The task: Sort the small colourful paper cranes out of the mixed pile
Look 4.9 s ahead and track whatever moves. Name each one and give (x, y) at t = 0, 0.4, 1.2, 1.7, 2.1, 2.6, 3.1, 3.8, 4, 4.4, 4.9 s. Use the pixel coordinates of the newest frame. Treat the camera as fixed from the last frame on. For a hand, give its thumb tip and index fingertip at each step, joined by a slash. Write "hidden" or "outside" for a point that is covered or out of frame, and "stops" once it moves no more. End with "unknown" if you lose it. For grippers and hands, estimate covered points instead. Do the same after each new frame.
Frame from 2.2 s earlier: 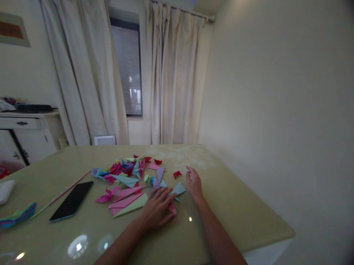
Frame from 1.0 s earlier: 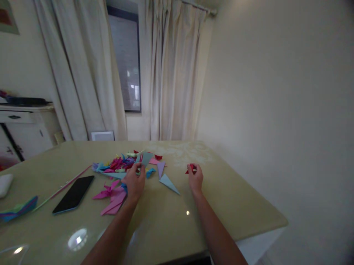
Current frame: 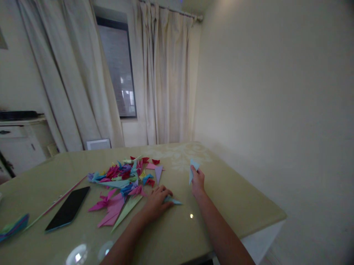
light blue folded paper triangle: (194, 169) (190, 169) (175, 179) (173, 177) (179, 172) (181, 170) (177, 167) (172, 174) (169, 176) (169, 176) (171, 171)
light blue folded paper triangle: (172, 200) (168, 193) (143, 204) (157, 195) (166, 190) (163, 195) (156, 187) (169, 182) (169, 184) (170, 180) (169, 174)
left hand: (171, 201)/(172, 195) (165, 195)/(165, 194) (169, 183)/(169, 187) (160, 185)/(162, 188) (161, 192)/(159, 189) (167, 189)/(164, 189) (156, 177)/(151, 172) (159, 178)/(155, 177) (160, 178)/(153, 173) (158, 177)/(155, 176) (158, 178)/(156, 172)
right hand: (191, 165)/(190, 166) (188, 166)/(188, 167) (176, 174)/(173, 175) (176, 172)/(177, 174) (183, 168)/(183, 170) (186, 166)/(187, 169) (181, 168)/(182, 169) (174, 176)/(176, 175) (173, 178)/(174, 176) (173, 180)/(173, 177) (175, 175)/(176, 173)

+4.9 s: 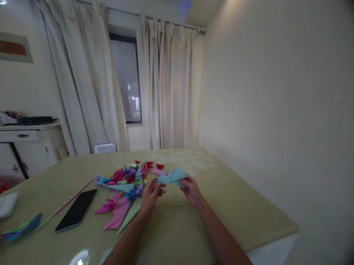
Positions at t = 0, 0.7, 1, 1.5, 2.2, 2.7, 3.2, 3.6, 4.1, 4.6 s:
light blue folded paper triangle: (175, 176) (174, 177) (179, 179) (181, 179) (181, 180) (184, 179) (190, 217) (190, 219) (189, 214) (187, 214)
light blue folded paper triangle: (173, 180) (174, 179) (178, 180) (180, 181) (180, 181) (183, 181) (187, 217) (187, 220) (186, 213) (186, 214)
purple folded paper triangle: (163, 174) (163, 174) (163, 174) (163, 174) (163, 174) (163, 174) (169, 184) (175, 197) (184, 194) (194, 201)
left hand: (162, 183)/(160, 177) (162, 182)/(161, 183) (167, 185)/(165, 183) (169, 191)/(170, 188) (168, 190)/(169, 190) (169, 191)/(172, 190) (167, 196)/(168, 193) (166, 204)/(168, 195) (174, 197)/(175, 197) (184, 203)/(184, 202)
right hand: (179, 181)/(180, 178) (183, 176)/(179, 177) (179, 178)/(183, 179) (180, 178)/(184, 175) (184, 174)/(185, 174) (186, 172)/(189, 172) (195, 210)/(193, 200) (196, 210)/(192, 199) (199, 203)/(195, 196) (207, 197)/(199, 193)

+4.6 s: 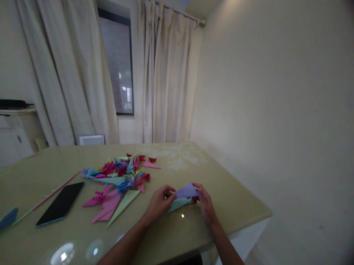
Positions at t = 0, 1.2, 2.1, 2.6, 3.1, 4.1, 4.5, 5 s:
light blue folded paper triangle: (178, 204) (181, 191) (178, 196) hidden hidden (166, 222) (166, 222) hidden
light blue folded paper triangle: (177, 205) (180, 191) (178, 196) hidden hidden hidden hidden hidden
purple folded paper triangle: (186, 192) (183, 193) (181, 199) (181, 200) (180, 201) (176, 218) (177, 217) (182, 217)
light green folded paper triangle: (126, 202) (126, 202) (126, 202) (126, 202) (126, 202) (129, 200) (147, 196) (183, 204)
left hand: (175, 194)/(175, 193) (169, 202)/(171, 206) (166, 198)/(169, 203) (167, 198)/(169, 201) (167, 199)/(169, 203) (117, 213)/(120, 217) (132, 203)/(135, 204) (173, 211)/(175, 204)
right hand: (198, 189)/(190, 185) (188, 193)/(189, 184) (181, 201)/(181, 191) (179, 202)/(180, 195) (179, 202)/(179, 198) (177, 221)/(176, 217) (176, 221)/(174, 207) (192, 207)/(183, 198)

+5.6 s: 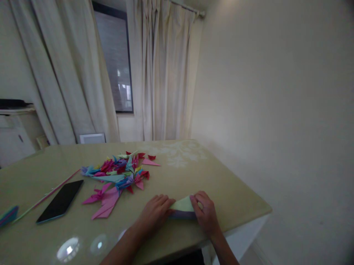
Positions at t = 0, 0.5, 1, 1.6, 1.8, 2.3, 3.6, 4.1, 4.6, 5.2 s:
small red paper boat: (146, 174) (146, 174) (146, 174) (146, 174) (146, 174) (146, 174) (146, 174) (146, 174) (146, 176) (160, 180)
light green folded paper triangle: (184, 205) (180, 213) (182, 211) (182, 209) stops
pink folded paper triangle: (149, 163) (149, 163) (149, 163) (155, 168) (171, 172) (200, 198) (180, 218) stops
small pink paper crane: (139, 183) (139, 183) (139, 183) (139, 183) (139, 183) (139, 183) (167, 172) (158, 176) (171, 166) (173, 166)
left hand: (172, 210)/(174, 203) (173, 219)/(177, 213) (172, 219)/(176, 212) (173, 212)/(175, 205) (165, 195)/(168, 195) (184, 201)/(192, 196) (164, 170)/(165, 171) (145, 171)/(147, 169) (141, 178)/(144, 177) (155, 180)/(157, 182)
right hand: (191, 195)/(193, 206) (187, 202)/(193, 213) (166, 182)/(167, 184) (161, 173)/(161, 170) (178, 178)/(176, 177) (188, 203)/(189, 197) (167, 167)/(166, 169) (156, 178)/(156, 170) (172, 166)/(172, 165) (155, 186)/(155, 180)

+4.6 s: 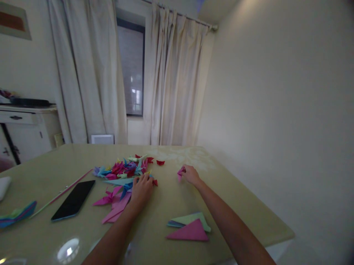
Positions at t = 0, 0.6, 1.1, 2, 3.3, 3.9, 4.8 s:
small red paper boat: (155, 182) (170, 188) (186, 188) (186, 191) stops
small lavender paper crane: hidden (134, 192) (148, 192) (173, 191) (196, 175) stops
small blue paper crane: hidden (149, 179) (149, 179) (149, 179) (167, 186) (188, 180) (197, 191)
left hand: (151, 183)/(153, 182) (165, 187)/(166, 189) (150, 185)/(147, 184) (173, 200)/(178, 201) (164, 189)/(165, 183) (153, 182)/(154, 178) (134, 181)/(138, 180)
right hand: (180, 173)/(181, 172) (165, 193)/(165, 187) (187, 187)/(186, 186) (177, 195)/(175, 188) (197, 176)/(195, 173) (193, 179)/(192, 182) (192, 181)/(191, 183)

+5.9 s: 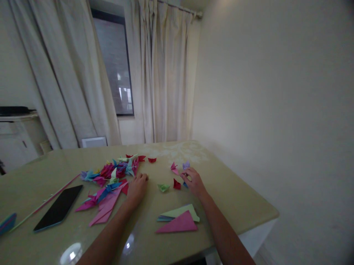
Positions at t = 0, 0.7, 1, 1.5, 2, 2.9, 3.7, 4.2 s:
small yellow paper crane: hidden (180, 169) (192, 170) (193, 180) stops
small blue paper crane: (111, 188) (111, 188) (121, 183) (136, 176) (166, 193) (199, 167) stops
pale green paper crane: (113, 177) (113, 177) (113, 177) (113, 177) (113, 177) (118, 176) (161, 186) (209, 165)
left hand: (144, 181)/(147, 181) (145, 176)/(147, 173) (115, 185)/(115, 183) (137, 170)/(141, 168) (163, 182)/(167, 180) (123, 182)/(122, 176) (167, 193)/(168, 179) (128, 185)/(123, 184)
right hand: (181, 174)/(180, 177) (184, 171)/(183, 172) (196, 170)/(196, 171) (192, 172)/(194, 177) (166, 188)/(167, 186) (201, 168)/(201, 169) (170, 185)/(168, 185) (211, 166)/(211, 167)

